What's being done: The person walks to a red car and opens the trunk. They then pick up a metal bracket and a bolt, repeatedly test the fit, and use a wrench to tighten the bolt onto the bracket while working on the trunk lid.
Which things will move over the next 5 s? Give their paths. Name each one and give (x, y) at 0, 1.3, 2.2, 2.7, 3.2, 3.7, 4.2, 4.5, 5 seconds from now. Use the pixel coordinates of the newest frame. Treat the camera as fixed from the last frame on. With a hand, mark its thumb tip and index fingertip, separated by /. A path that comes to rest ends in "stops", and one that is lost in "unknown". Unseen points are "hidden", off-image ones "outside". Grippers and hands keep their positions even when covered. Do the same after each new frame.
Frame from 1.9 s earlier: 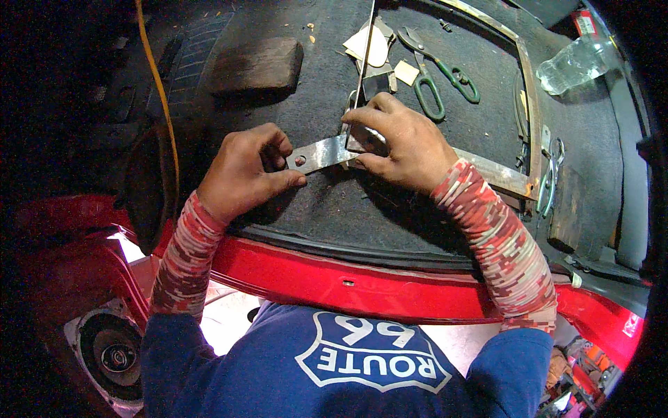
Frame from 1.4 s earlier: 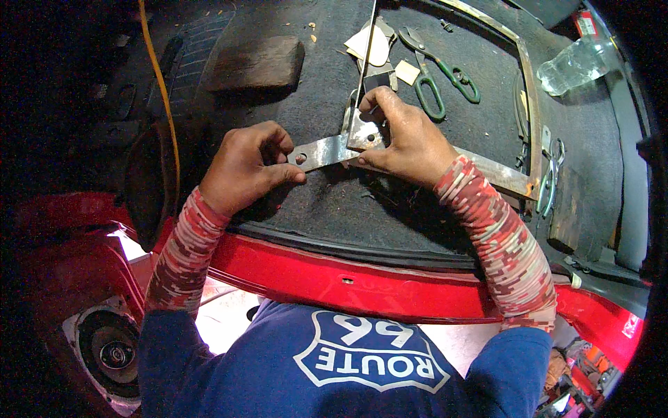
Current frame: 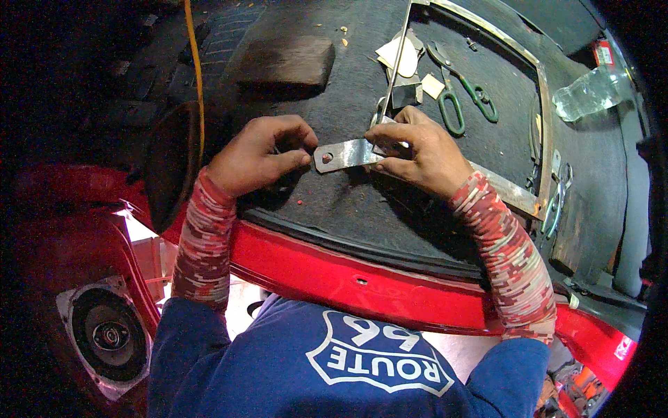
left hand: (305, 156)/(309, 146) (314, 160)/(305, 150) (320, 171)/(317, 149) (325, 177)/(324, 147) (326, 176)/(328, 145) (316, 115)/(310, 108) (418, 31)/(408, 36) (423, 33)/(417, 34) (306, 111)/(303, 107)

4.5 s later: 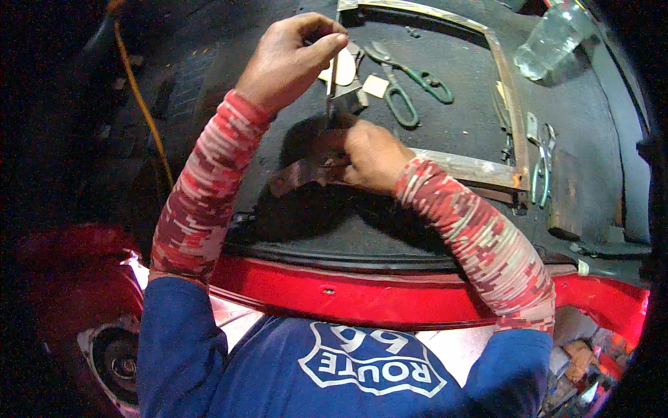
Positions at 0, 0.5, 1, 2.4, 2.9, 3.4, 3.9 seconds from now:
short hex bolt: hidden hidden hidden (359, 141) (357, 141) (354, 108) (262, 174)
left hand: (337, 40)/(337, 42) (258, 144)/(256, 140) (274, 195)/(266, 176) (265, 169)/(253, 157) (252, 150)/(249, 151) (253, 144)/(249, 135) (278, 177)/(279, 159)
right hand: (337, 171)/(334, 154) (335, 174)/(322, 147) (338, 173)/(324, 146) (482, 151)/(479, 138) (385, 161)/(377, 144) (366, 125)/(375, 114) (331, 137)/(351, 127)

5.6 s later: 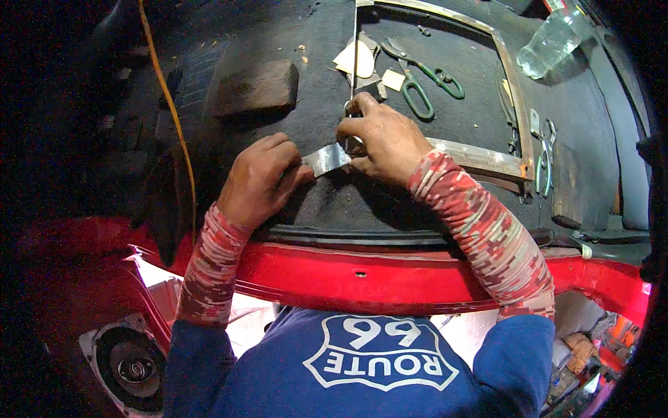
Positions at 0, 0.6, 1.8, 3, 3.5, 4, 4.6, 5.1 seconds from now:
silver combination wrench: (551, 149) (551, 149) (551, 149) (551, 149) (554, 141) (594, 104) (243, 102) (272, 171)
left hand: (306, 170)/(293, 163) (303, 160)/(283, 160) (250, 129)/(256, 146) (240, 131)/(259, 142) (200, 119)/(224, 117) (205, 121)/(231, 113) (210, 56)/(267, 29) (273, 175)/(271, 167)
right hand: (357, 159)/(349, 135) (337, 157)/(348, 113) (539, 149)/(543, 148) (546, 118)/(558, 126) (548, 113)/(554, 123) (610, 84)/(615, 84) (334, 195)/(357, 151) (361, 162)/(340, 118)

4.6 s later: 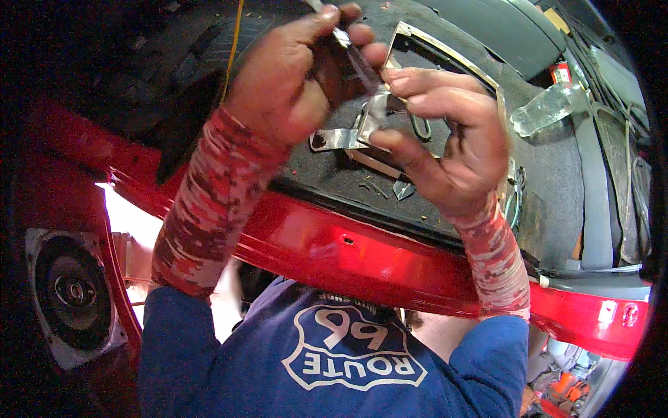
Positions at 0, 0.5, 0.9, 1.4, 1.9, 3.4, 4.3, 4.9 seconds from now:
silver combination wrench: (348, 45) (290, 133) (288, 140) (286, 144) (283, 141) (346, 119) (331, 175) (308, 145)
left hand: (316, 10)/(358, 16) (291, 137)/(288, 131) (290, 145)/(285, 142) (293, 152)/(284, 150) (281, 149)/(279, 143) (316, 138)/(304, 146) (314, 137)/(322, 128) (148, 72)/(206, 51)
right hand: (378, 135)/(414, 103) (362, 156)/(357, 113) (362, 150)/(359, 126) (361, 149)/(362, 124) (360, 150)/(361, 124) (353, 114)/(371, 104) (323, 241)/(334, 191) (223, 184)/(241, 171)

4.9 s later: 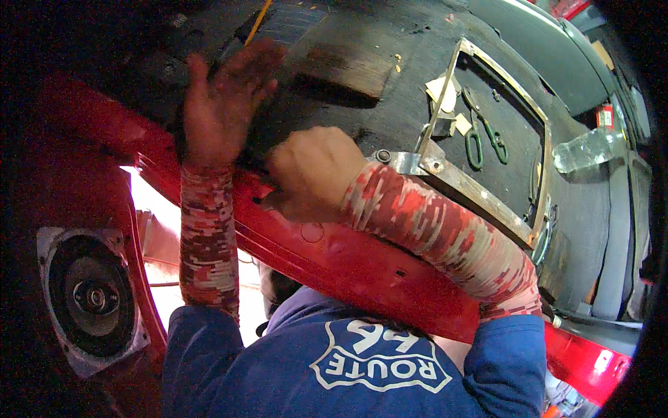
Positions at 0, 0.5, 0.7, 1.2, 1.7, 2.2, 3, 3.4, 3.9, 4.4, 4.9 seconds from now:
silver combination wrench: (364, 160) (368, 143) (369, 138) (371, 128) (408, 200) (414, 169) (420, 120) (413, 133) (424, 165) (404, 206) (395, 209)
left hand: (191, 56)/(263, 40) (206, 54)/(270, 49) (193, 60)/(265, 50) (197, 69)/(267, 58) (309, 103)/(317, 105) (277, 82)/(288, 88) (383, 131)/(379, 133) (380, 150)/(375, 151) (376, 160)/(378, 151) (378, 169)/(392, 149) (375, 165)/(387, 151)
right hand: (272, 194)/(292, 181) (270, 192)/(280, 167) (272, 185)/(279, 159) (341, 70)/(353, 66) (426, 268)/(446, 261) (295, 81)/(317, 85) (484, 69)/(460, 81) (436, 96)/(434, 100) (465, 168)/(472, 171) (402, 260)/(435, 257) (388, 275)/(422, 257)

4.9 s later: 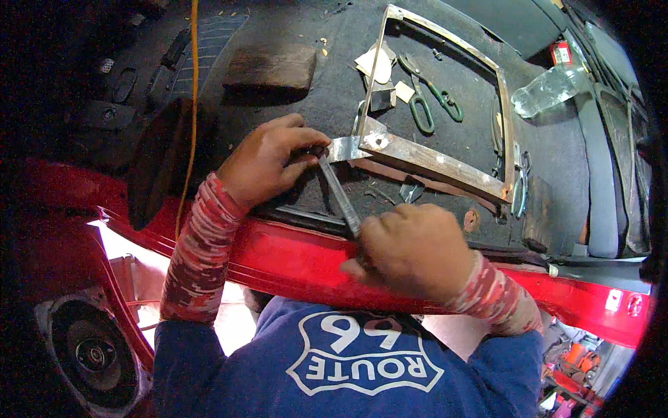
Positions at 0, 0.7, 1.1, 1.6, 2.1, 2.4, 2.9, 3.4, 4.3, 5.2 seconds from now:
silver combination wrench: (341, 199) (285, 174) (290, 164) (329, 153) (371, 144) (332, 199) (297, 185) (282, 164) (282, 160) (286, 144)
left hand: (313, 159)/(322, 141) (176, 86)/(221, 87) (143, 92)/(198, 76) (135, 96)/(182, 80) (209, 104)/(214, 104) (274, 151)/(279, 139) (256, 125)/(260, 130) (221, 113)/(240, 126) (269, 172)/(281, 159) (274, 154)/(279, 143)
right hand: (350, 268)/(382, 242) (210, 232)/(212, 221) (196, 210)/(194, 199) (209, 139)/(201, 126) (404, 139)/(437, 135) (335, 274)/(369, 249) (235, 261)/(243, 250) (202, 205)/(201, 198) (366, 159)/(381, 121) (362, 158)/(360, 121)

